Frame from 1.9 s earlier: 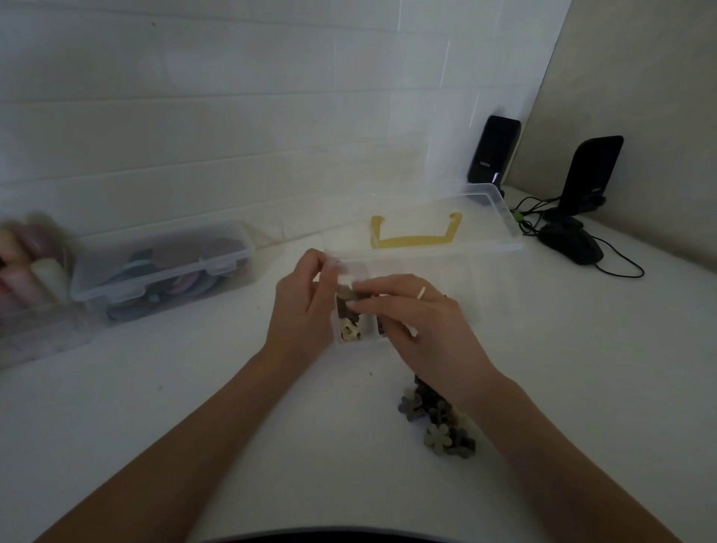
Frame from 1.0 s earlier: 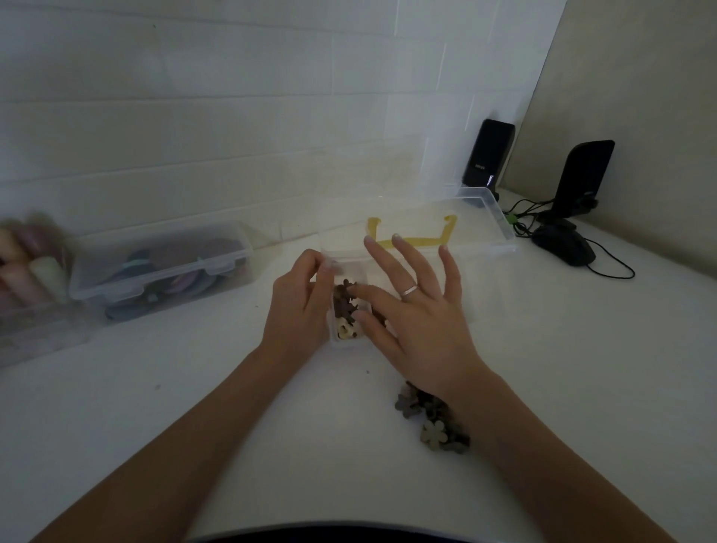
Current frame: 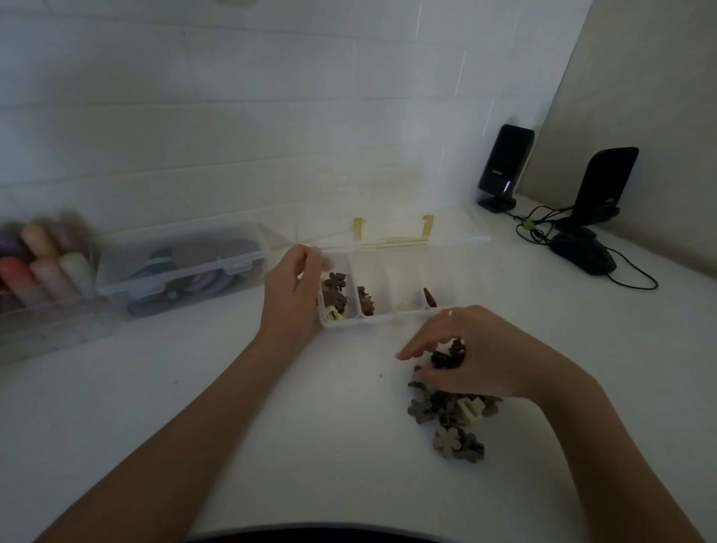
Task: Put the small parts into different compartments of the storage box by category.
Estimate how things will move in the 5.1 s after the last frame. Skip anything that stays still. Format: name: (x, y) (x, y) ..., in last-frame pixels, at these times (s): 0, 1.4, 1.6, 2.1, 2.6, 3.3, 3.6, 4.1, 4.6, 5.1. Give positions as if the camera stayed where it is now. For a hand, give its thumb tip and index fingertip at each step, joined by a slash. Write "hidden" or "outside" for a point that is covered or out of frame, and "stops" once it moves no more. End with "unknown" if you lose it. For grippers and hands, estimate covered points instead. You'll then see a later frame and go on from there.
clear compartment box with yellow handle: (394, 261) (410, 257) (409, 258) (407, 258) (399, 253) (394, 251) (394, 251) (410, 255) stops
dark open-frame hair clip: hidden (442, 280) (424, 303) (421, 300) (417, 294) (414, 291) hidden hidden hidden hidden
small gray hair clip: hidden hidden hidden hidden hidden (409, 334) (411, 319) (409, 302) (406, 285) (395, 311)
left hand: (313, 251)/(327, 266) (312, 243)/(330, 252) (311, 243)/(331, 252) (308, 241)/(328, 249) (306, 238)/(321, 248) (303, 242)/(316, 252) (304, 241)/(317, 252) (315, 248)/(331, 256) stops
right hand: (414, 371)/(394, 354) (445, 290)/(443, 283) (437, 298)/(427, 269) (422, 322)/(417, 318) (427, 349)/(417, 344) (402, 342)/(394, 324) (407, 325)/(400, 317) (416, 313)/(394, 281) (417, 294)/(413, 293) (450, 316)/(409, 312)

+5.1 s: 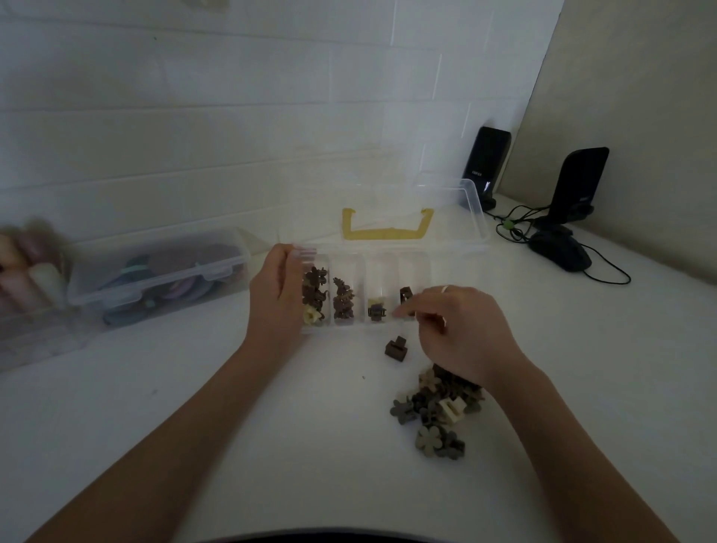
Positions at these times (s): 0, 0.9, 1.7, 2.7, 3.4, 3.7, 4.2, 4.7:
brown rectangular hair clip: (397, 349) (397, 349) (393, 349) (406, 284) (405, 286) (405, 286) (403, 286) (411, 289)
small gray-brown hair clip: hidden hidden hidden hidden hidden (447, 366) (428, 301) (424, 273)
right hand: (430, 316)/(390, 313) (414, 313)/(384, 305) (390, 335)/(375, 326) (420, 292)/(404, 250) (450, 333)/(436, 328) (451, 376)/(421, 359) (427, 306)/(422, 290) (423, 282)/(426, 272)

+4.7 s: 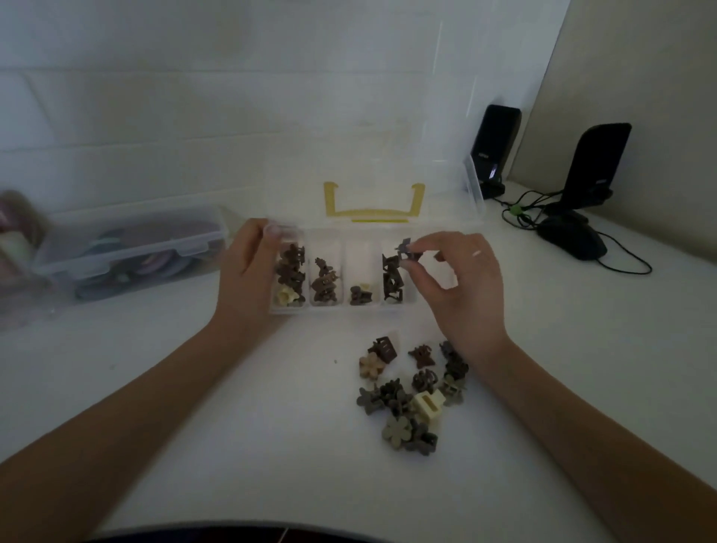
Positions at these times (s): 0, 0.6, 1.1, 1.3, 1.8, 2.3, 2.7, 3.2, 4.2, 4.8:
small gray-brown hair clip: (407, 250) (396, 267) (394, 268) hidden hidden hidden hidden hidden hidden hidden
brown square hair clip: (383, 349) (381, 348) (379, 306) (398, 267) (410, 257) (403, 272) (400, 272) (401, 273) hidden hidden
tan flower hair clip: (371, 365) (371, 365) (371, 365) (371, 365) (371, 365) (371, 365) (371, 365) (371, 365) (361, 313) (294, 273)
left hand: (274, 227)/(287, 239) (278, 226)/(295, 232) (278, 226)/(298, 227) (276, 226)/(299, 227) (277, 226)/(298, 227) (281, 229)/(301, 235) stops
right hand: (405, 259)/(409, 249) (387, 345)/(365, 315) (381, 318)/(368, 294) (401, 280)/(391, 250) (411, 274)/(413, 248) (410, 279)/(400, 235) (420, 289)/(397, 289) (379, 346)/(347, 330) (377, 313)/(379, 290) (322, 273)/(322, 265)

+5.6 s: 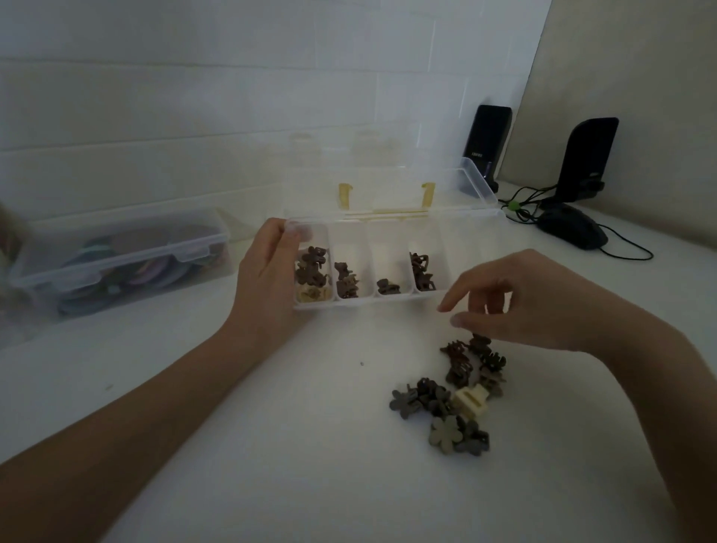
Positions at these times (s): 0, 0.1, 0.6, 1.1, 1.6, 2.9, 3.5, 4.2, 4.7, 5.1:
tiny dark brown hair clip: (479, 344) (479, 344) (435, 316) (479, 240) hidden hidden hidden hidden hidden hidden
small reddish-brown hair clip: (455, 352) (455, 352) (455, 352) (455, 352) (455, 352) (439, 265) (460, 285) (453, 281) (454, 285) (454, 287)
brown round claw clip: (459, 373) (459, 373) (459, 373) (459, 373) (459, 373) (459, 373) (459, 373) (459, 373) (442, 356) (428, 344)
right hand: (449, 322)/(438, 315) (450, 329)/(452, 320) (436, 319)/(420, 305) (480, 244)/(485, 241) (479, 258)/(456, 262) (437, 261)/(428, 251) (483, 247)/(455, 241) (420, 363)/(425, 344) (430, 379)/(424, 364) (427, 348)/(417, 340)

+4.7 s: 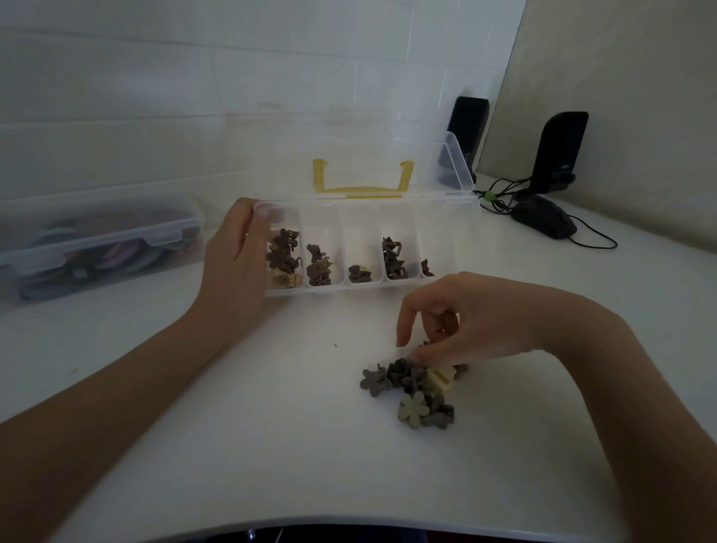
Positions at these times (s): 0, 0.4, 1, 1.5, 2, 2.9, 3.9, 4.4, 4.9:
brown round claw clip: (413, 338) (400, 325) (409, 243) (462, 225) (459, 271) hidden (460, 273) (459, 273) hidden
dark round claw clip: (458, 340) (458, 340) (458, 340) (458, 340) (458, 340) (434, 326) hidden hidden hidden
dark brown flower hair clip: (399, 371) (399, 371) (399, 371) (399, 371) (399, 371) (399, 371) (399, 371) (403, 367) (399, 329)
right hand: (400, 357)/(395, 344) (398, 329)/(389, 320) (409, 256)/(412, 240) (473, 229)/(461, 210) (482, 232)/(455, 219) (411, 337)/(419, 331) (460, 230)/(459, 221) (385, 358)/(383, 354) (392, 308)/(374, 328)

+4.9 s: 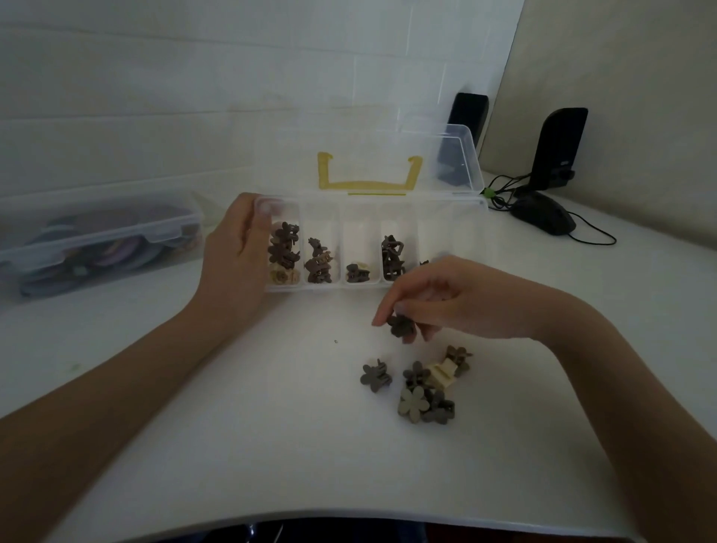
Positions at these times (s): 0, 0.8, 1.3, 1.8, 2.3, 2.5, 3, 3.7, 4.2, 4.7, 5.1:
dark brown flower hair clip: (400, 324) (369, 287) (283, 237) (283, 245) (282, 244) (282, 245) (281, 245) hidden hidden hidden hidden
gray flower hair clip: (375, 375) (375, 375) (375, 375) (373, 377) (350, 352) (350, 336) (317, 282) (282, 245) stops
bunch of flower and cream hair clips: (430, 389) (430, 389) (430, 389) (430, 389) (430, 389) (430, 389) (430, 389) (430, 389) (430, 389) (390, 355) (341, 317)
right hand: (392, 304)/(374, 324) (374, 291)/(362, 278) (283, 242)/(281, 223) (354, 392)/(356, 370) (351, 344)/(338, 345) (347, 327)/(345, 326) (317, 271)/(317, 273) (321, 242)/(277, 221) (415, 358)/(387, 321) (366, 379)/(345, 336) (321, 341)/(310, 295)

